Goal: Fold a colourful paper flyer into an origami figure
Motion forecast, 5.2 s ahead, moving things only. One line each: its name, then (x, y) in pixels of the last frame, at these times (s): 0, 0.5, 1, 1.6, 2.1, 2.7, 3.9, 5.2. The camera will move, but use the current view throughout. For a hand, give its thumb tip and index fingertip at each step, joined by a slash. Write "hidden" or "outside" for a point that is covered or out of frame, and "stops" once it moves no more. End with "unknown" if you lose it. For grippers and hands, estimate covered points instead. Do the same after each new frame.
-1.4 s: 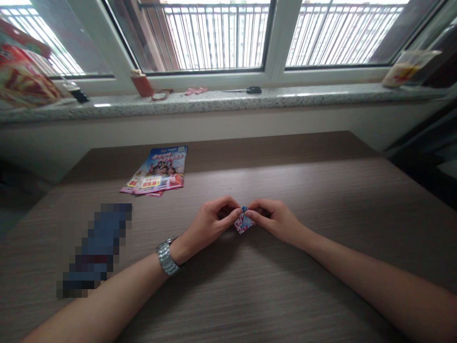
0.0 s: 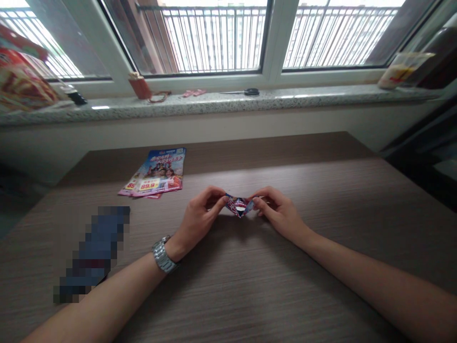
left hand: (229, 199)/(227, 199) (228, 203)/(232, 201) (236, 216)/(241, 211) (236, 219)/(239, 210) (235, 217)/(238, 212) (233, 215)/(231, 212) (237, 220)/(239, 213) (236, 219)/(238, 215)
right hand: (254, 200)/(252, 201) (256, 199)/(254, 202) (254, 203)/(252, 204) (252, 214)/(247, 210) (252, 216)/(246, 211) (256, 211)/(254, 211) (250, 218)/(244, 215) (250, 217)/(246, 216)

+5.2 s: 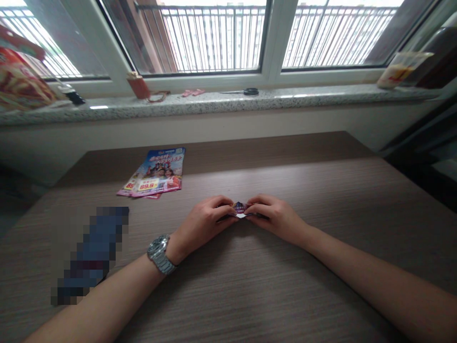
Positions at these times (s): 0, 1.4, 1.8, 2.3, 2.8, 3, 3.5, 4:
right hand: (249, 217)/(245, 216) (247, 213)/(246, 214) (246, 212)/(241, 206) (245, 213)/(242, 209) stops

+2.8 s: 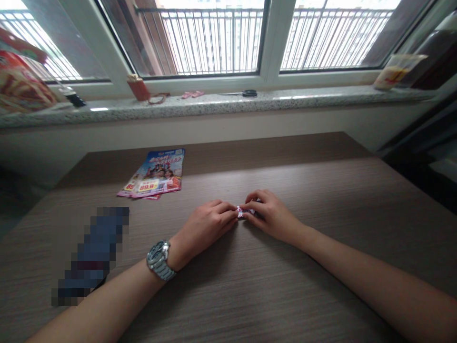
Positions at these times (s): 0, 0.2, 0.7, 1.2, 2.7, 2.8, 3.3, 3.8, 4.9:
left hand: (238, 221)/(240, 218) (237, 219)/(239, 217) (237, 218)/(240, 215) (234, 216)/(239, 214) (238, 217)/(238, 220) (238, 218)/(238, 221) (235, 214)/(239, 210) stops

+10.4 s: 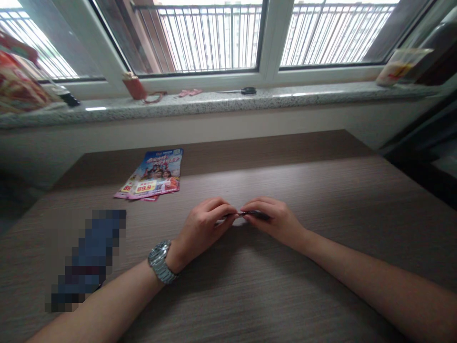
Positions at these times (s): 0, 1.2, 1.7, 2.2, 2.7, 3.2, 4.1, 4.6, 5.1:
right hand: (247, 217)/(242, 215) (245, 219)/(241, 218) (245, 219)/(241, 218) (245, 219)/(239, 217) (247, 214)/(241, 214) (248, 215)/(243, 213) (251, 207)/(248, 209) (245, 218)/(241, 213) (251, 209)/(248, 211)

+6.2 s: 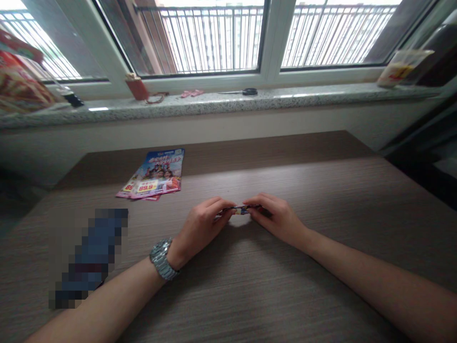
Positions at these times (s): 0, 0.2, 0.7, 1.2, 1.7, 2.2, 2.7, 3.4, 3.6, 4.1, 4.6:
right hand: (250, 211)/(244, 207) (250, 211)/(244, 204) (248, 216)/(240, 205) (247, 216)/(240, 206) (246, 216)/(240, 209) (245, 217)/(240, 214) (246, 217)/(240, 211) (248, 212)/(241, 212) (248, 213)/(241, 211) (246, 221)/(238, 205) (247, 220)/(239, 205)

